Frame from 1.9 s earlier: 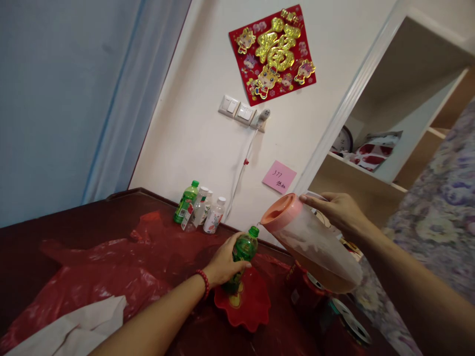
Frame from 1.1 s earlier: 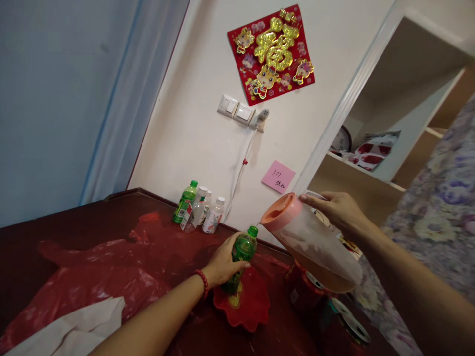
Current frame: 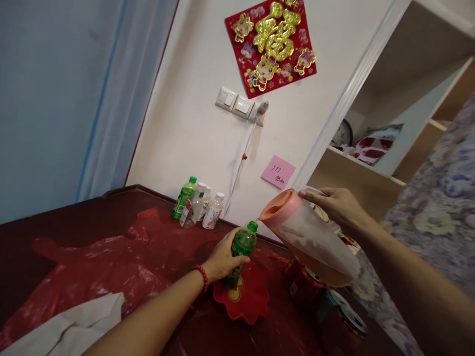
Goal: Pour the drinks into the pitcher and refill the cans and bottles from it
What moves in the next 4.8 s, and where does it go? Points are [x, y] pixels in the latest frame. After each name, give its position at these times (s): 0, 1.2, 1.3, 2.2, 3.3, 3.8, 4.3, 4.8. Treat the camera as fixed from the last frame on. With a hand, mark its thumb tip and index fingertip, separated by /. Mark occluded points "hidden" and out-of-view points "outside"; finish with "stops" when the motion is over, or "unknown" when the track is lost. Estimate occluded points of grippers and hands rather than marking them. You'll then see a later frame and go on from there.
clear plastic pitcher with orange lid: [310, 237] [307, 237] [308, 237] [297, 229] [274, 231] [272, 235] stops
right hand: [300, 191]/[306, 201] [298, 194]/[306, 204] [299, 194]/[306, 203] [311, 194]/[320, 211] [292, 229]/[286, 242] unknown

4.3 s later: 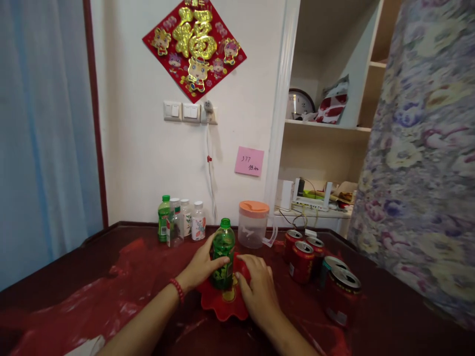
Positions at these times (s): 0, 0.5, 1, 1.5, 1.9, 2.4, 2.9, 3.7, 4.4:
left hand: [230, 258]/[225, 232] [223, 267]/[227, 231] [228, 272]/[223, 246] [222, 272]/[229, 242] [229, 268]/[227, 240] [229, 256]/[223, 235] [230, 258]/[225, 236] [231, 272]/[232, 244] [232, 275]/[232, 246]
right hand: [241, 274]/[235, 258] [237, 289]/[229, 267] [237, 287]/[231, 265] [238, 287]/[228, 271] [241, 282]/[233, 269] [243, 275]/[240, 283] [252, 269]/[248, 264] stops

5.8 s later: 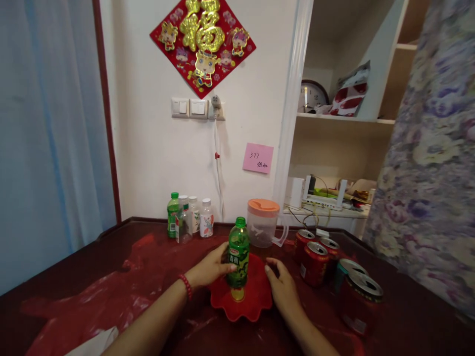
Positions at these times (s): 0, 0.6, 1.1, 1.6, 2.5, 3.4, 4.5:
clear plastic pitcher with orange lid: [262, 223] [262, 223] [262, 223] [262, 225] [271, 211] [287, 238] [286, 230]
left hand: [239, 271]/[242, 246] [241, 273]/[235, 248] [239, 277]/[239, 245] [239, 283]/[237, 253] [237, 285]/[237, 258] [235, 286]/[233, 257] [236, 286]/[233, 258]
right hand: [267, 266]/[265, 262] [265, 269]/[263, 263] [279, 247]/[283, 241] [279, 228]/[276, 236] [296, 188]/[301, 207] [288, 182]/[312, 199] [273, 181]/[289, 194]

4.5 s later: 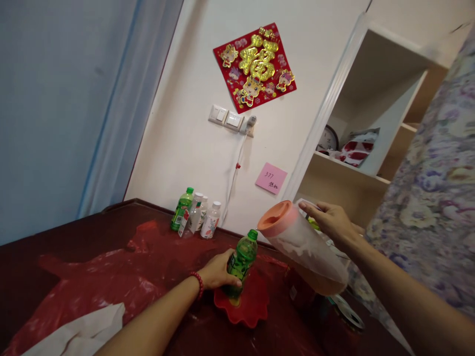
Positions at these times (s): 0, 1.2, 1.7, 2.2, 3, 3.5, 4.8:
right hand: [301, 203]/[309, 218] [297, 202]/[307, 215] [295, 201]/[308, 216] [296, 202]/[303, 213] [298, 199]/[305, 211] [296, 200]/[306, 213] [296, 198]/[301, 208]

